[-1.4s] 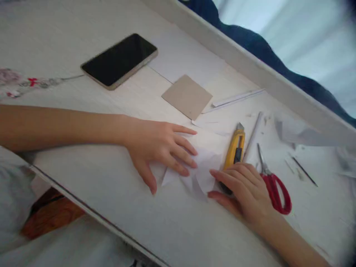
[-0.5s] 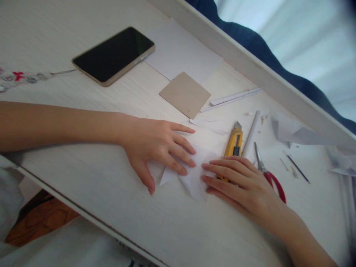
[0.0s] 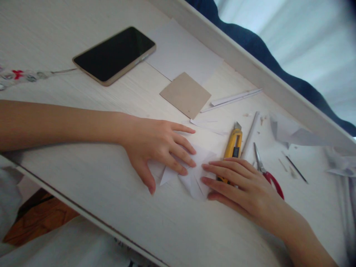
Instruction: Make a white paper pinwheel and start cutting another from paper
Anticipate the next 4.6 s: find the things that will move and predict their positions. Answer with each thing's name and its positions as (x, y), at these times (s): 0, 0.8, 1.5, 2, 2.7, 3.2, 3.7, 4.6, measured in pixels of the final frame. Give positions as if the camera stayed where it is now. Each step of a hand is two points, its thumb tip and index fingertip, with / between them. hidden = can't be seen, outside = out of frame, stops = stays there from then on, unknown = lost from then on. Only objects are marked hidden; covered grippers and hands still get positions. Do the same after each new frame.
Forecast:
right hand: (213, 196)/(204, 183) (213, 184)/(212, 161) (218, 195)/(200, 182) (217, 190)/(206, 187) (201, 184)/(194, 177) stops

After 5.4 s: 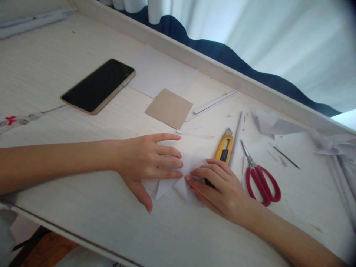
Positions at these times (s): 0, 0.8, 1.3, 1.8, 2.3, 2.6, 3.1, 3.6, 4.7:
yellow utility knife: (222, 153) (222, 153) (220, 162) (214, 238) (197, 229) (194, 226) (194, 225) (196, 231) (192, 232)
left hand: (151, 214)/(181, 181) (152, 221)/(179, 182) (151, 220)/(178, 180) (150, 223)/(179, 181) (153, 223)/(179, 182) (149, 225)/(180, 182) (138, 232)/(184, 188) (141, 233)/(183, 187) (135, 232)/(179, 191)
right hand: (196, 187)/(188, 183) (199, 193)/(192, 179) (229, 162)/(216, 156) (226, 217)/(230, 221) (200, 216)/(203, 209) (199, 219)/(202, 209) (203, 222)/(201, 210) (202, 220)/(202, 211) (201, 221)/(197, 212)

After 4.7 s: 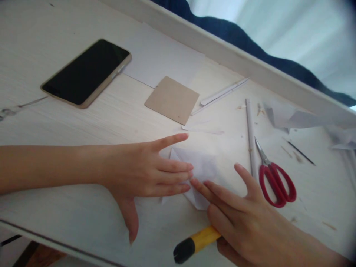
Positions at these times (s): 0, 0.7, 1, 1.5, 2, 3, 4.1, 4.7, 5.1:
yellow utility knife: (204, 238) (204, 238) (213, 251) (222, 253) (215, 247) (212, 247) (212, 248) (210, 262) outside
left hand: (141, 244)/(187, 195) outside/(190, 196) (152, 260)/(190, 196) (155, 266)/(187, 195) (159, 264)/(185, 197) outside/(186, 204) outside/(189, 203) outside/(186, 197) outside/(187, 194)
right hand: (213, 227)/(208, 216) (211, 229)/(205, 212) (218, 240)/(215, 222) (225, 239)/(226, 230) (221, 234)/(223, 227) (220, 231)/(221, 226) (220, 233)/(222, 227) (216, 250)/(220, 238) (203, 263)/(211, 244)

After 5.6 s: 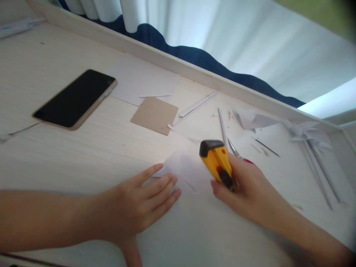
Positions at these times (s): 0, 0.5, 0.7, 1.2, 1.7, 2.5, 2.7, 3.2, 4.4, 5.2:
yellow utility knife: (219, 165) (212, 135) (210, 134) (208, 139) stops
left hand: outside/(178, 198) (156, 258)/(179, 197) (157, 257)/(180, 197) outside/(179, 197) outside/(178, 197) outside/(179, 196) outside/(178, 196) outside/(179, 195) outside/(178, 196) outside/(179, 196)
right hand: (216, 181)/(220, 179) (210, 143)/(215, 133) (211, 141)/(216, 131) (207, 184)/(212, 178) (207, 182)/(208, 176) (201, 187)/(204, 170) (201, 184)/(203, 178) (202, 182)/(201, 176) (204, 189)/(199, 191) (188, 178)/(182, 177)

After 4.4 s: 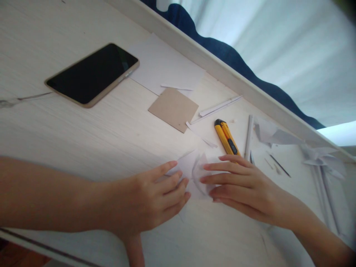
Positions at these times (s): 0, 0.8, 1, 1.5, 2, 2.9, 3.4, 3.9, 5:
left hand: outside/(187, 199) outside/(188, 199) outside/(188, 199) outside/(189, 199) outside/(188, 198) outside/(188, 199) outside/(189, 198) (162, 253)/(189, 198) (160, 262)/(189, 199)
right hand: (219, 199)/(212, 199) (201, 182)/(195, 180) (200, 181)/(194, 179) (199, 179)/(195, 179) (199, 180)/(195, 179) (197, 178)/(196, 177) (198, 179)/(196, 177) (198, 159)/(196, 148) (198, 162)/(195, 164)

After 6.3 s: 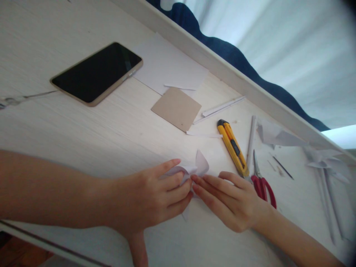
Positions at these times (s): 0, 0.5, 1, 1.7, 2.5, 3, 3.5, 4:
white paper pinwheel: (192, 174) (191, 174) (193, 174) (204, 192) (209, 202) (210, 203) (213, 201) (232, 185)
left hand: (162, 254)/(190, 197) (166, 247)/(193, 199) (162, 262)/(191, 199) (198, 183)/(182, 180) (203, 188)/(191, 188) (203, 187)/(190, 187) (204, 185)/(191, 189) (241, 187)/(228, 186)
right hand: (209, 199)/(195, 188) (211, 202)/(197, 190) (201, 210)/(196, 191) (202, 244)/(222, 177) (211, 261)/(240, 169) (224, 252)/(241, 163) (222, 243)/(240, 176) (256, 182)/(238, 151)

